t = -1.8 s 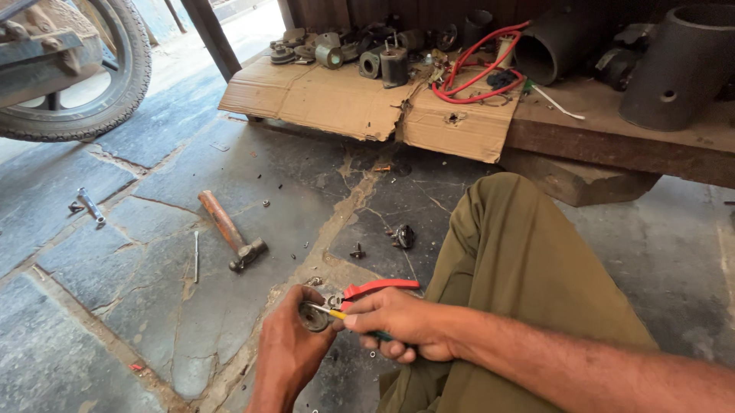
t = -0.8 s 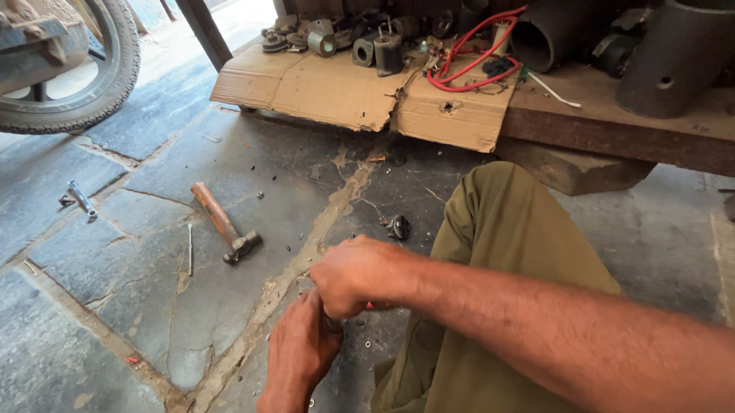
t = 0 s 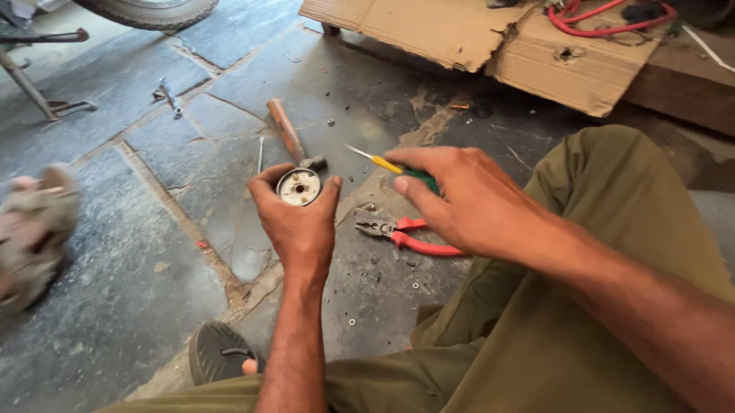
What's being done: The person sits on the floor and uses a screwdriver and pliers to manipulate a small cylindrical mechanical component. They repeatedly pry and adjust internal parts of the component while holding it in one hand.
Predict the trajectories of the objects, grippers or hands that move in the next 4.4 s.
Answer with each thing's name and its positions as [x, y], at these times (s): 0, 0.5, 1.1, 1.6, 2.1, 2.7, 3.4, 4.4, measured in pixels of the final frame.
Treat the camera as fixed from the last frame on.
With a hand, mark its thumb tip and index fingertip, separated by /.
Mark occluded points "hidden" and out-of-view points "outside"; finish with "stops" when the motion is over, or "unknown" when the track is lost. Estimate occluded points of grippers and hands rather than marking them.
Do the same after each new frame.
cylindrical metal component: [299, 187] [303, 180] [314, 187] [335, 198] [330, 199] [330, 196] [335, 195] [340, 207]
green and yellow screwdriver: [402, 171] [343, 181] [360, 181] [369, 189] [359, 187] [373, 171] [370, 176] [389, 181]
left hand: [336, 178]/[288, 171] [333, 172]/[306, 160] [345, 193]/[333, 178] [358, 206]/[341, 187] [360, 209]/[350, 192] [360, 205]/[346, 189] [363, 205]/[347, 188] [371, 216]/[358, 199]
right hand: [402, 188]/[394, 162] [346, 189]/[339, 173] [368, 195]/[352, 174] [379, 203]/[366, 184] [396, 207]/[361, 189] [404, 178]/[367, 166] [404, 188]/[370, 171] [393, 203]/[372, 183]

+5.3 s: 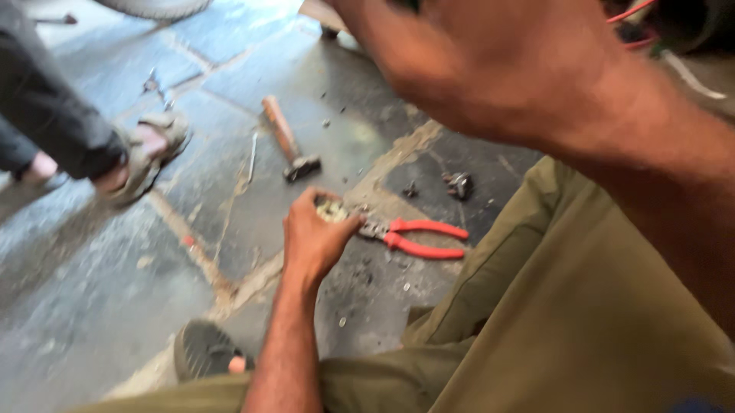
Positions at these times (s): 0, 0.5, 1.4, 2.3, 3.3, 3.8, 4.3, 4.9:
cylindrical metal component: [332, 211] [348, 216] [432, 128] [314, 207] [300, 203] [297, 196] [298, 203] [295, 198]
green and yellow screwdriver: hidden hidden [467, 135] [381, 164] [416, 46] hidden hidden [373, 100]
left hand: [362, 218]/[335, 204] [374, 226]/[348, 210] [457, 168]/[424, 31] [283, 181]/[314, 163] [265, 164]/[305, 161] [273, 165]/[309, 161] [275, 178]/[302, 167] [270, 177]/[295, 162]
right hand: [384, 62]/[412, 47] outside [423, 146]/[419, 142] [392, 192]/[373, 151] [399, 43]/outside unknown

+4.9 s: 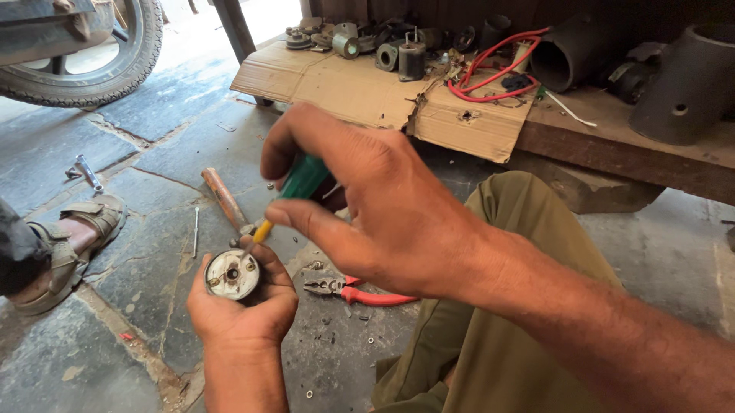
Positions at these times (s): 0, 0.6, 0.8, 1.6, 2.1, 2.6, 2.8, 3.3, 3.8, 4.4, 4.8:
cylindrical metal component: [233, 275] [236, 268] [239, 264] [225, 263] [219, 246] [212, 243] [220, 251] [253, 257] [178, 271] [206, 250] [203, 254]
green and yellow screwdriver: [280, 206] [276, 223] [283, 227] [291, 272] [259, 269] [237, 262] [257, 243] [295, 271] [277, 250] [261, 272] [234, 277]
left hand: [205, 258]/[231, 240] [201, 243]/[236, 231] [204, 238]/[240, 229] [187, 250]/[223, 230] [166, 257]/[216, 213] [160, 236]/[215, 211] [177, 219]/[236, 216] [204, 215]/[252, 222] [99, 238]/[165, 226] [127, 208]/[187, 222] [126, 237]/[201, 251]
right hand: [274, 217]/[281, 167] [270, 233]/[275, 191] [269, 226]/[275, 186] [303, 282]/[310, 259] [276, 295]/[265, 257] [251, 262]/[249, 249] [281, 220]/[303, 256] [312, 229]/[346, 263] [309, 244]/[295, 223] [267, 282]/[259, 263] [252, 317]/[251, 302]

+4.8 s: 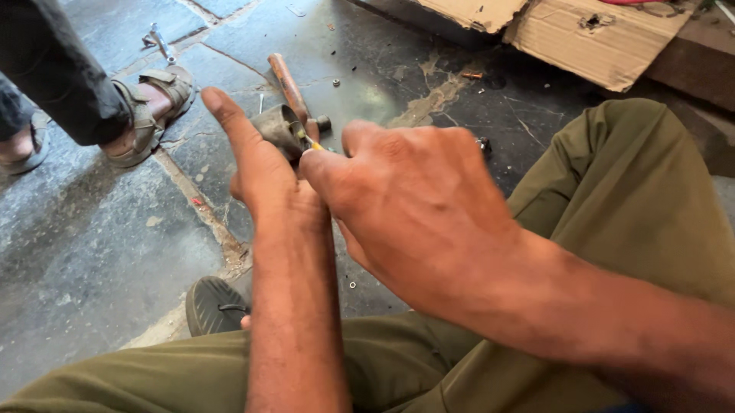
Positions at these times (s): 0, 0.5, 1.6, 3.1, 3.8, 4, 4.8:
cylindrical metal component: [279, 132] [276, 125] [287, 151] [283, 133] [333, 207] [341, 205] [338, 219]
green and yellow screwdriver: [318, 148] [334, 149] [380, 61] [402, 182] [402, 144] [402, 149] [384, 173]
left hand: [206, 97]/[277, 130] [188, 115]/[270, 93] [234, 136]/[288, 114] [229, 117]/[292, 119] [349, 204]/[333, 187] [355, 218]/[338, 195] [342, 243]/[341, 204]
right hand: [334, 196]/[334, 180] [342, 166]/[366, 163] outside/[478, 4] [407, 150]/[416, 156] [406, 122]/[414, 129] [401, 126]/[407, 132] [376, 178]/[384, 163]

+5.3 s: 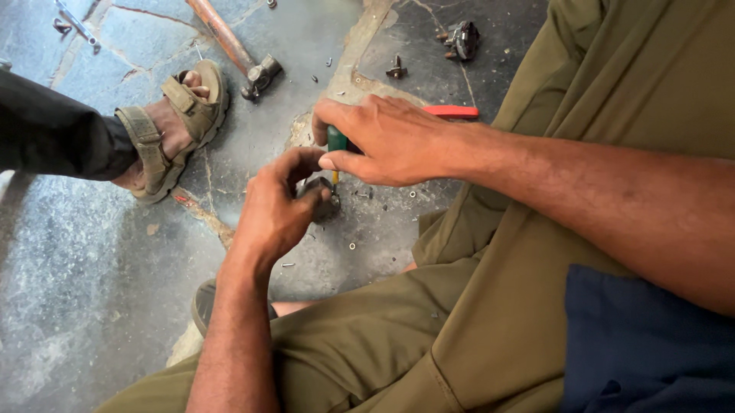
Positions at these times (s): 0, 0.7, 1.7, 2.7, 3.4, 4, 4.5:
cylindrical metal component: [320, 197] [311, 186] [291, 160] [281, 156] stops
green and yellow screwdriver: [335, 149] [343, 124] [324, 112] [314, 125] [309, 150] [309, 119] [314, 114]
left hand: [325, 193]/[322, 156] [329, 204]/[301, 179] [324, 170]/[291, 137] [321, 162]/[281, 132] [319, 160]/[272, 142] [316, 158]/[277, 123] [318, 160]/[281, 123]
right hand: [330, 167]/[331, 134] [335, 125]/[343, 105] [335, 86]/[332, 95] [333, 103]/[334, 108] [309, 150]/[322, 132] [324, 93]/[327, 97] [329, 95]/[331, 90]

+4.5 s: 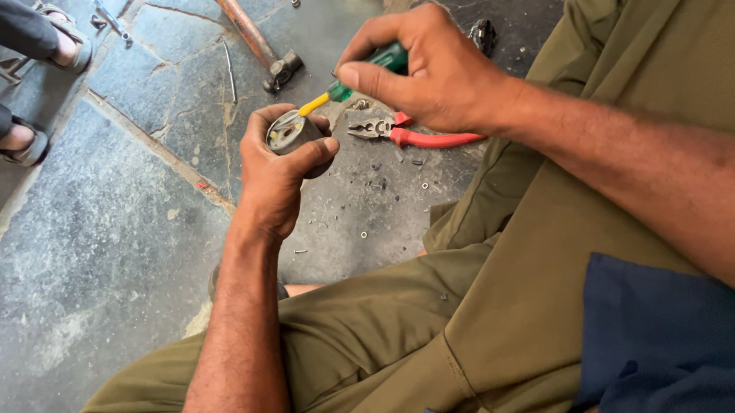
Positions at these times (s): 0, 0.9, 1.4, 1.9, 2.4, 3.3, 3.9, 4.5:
cylindrical metal component: [295, 138] [292, 143] [323, 155] [308, 141] [297, 138] [263, 132] [272, 131] [261, 134]
green and yellow screwdriver: [331, 94] [329, 126] [350, 109] [351, 119] [307, 143] [330, 102] [327, 108] [328, 92]
left hand: [329, 144]/[295, 108] [319, 157]/[278, 127] [318, 157]/[318, 130] [312, 145]/[296, 114] [307, 145]/[277, 115] [305, 147]/[262, 110] [312, 142]/[264, 108] [301, 150]/[265, 108]
right hand: [346, 76]/[347, 73] [339, 141]/[337, 122] [345, 107]/[349, 94] [347, 112]/[351, 99] [333, 162]/[343, 153] [348, 96]/[332, 82] [342, 94]/[337, 91] [357, 77]/[332, 75]

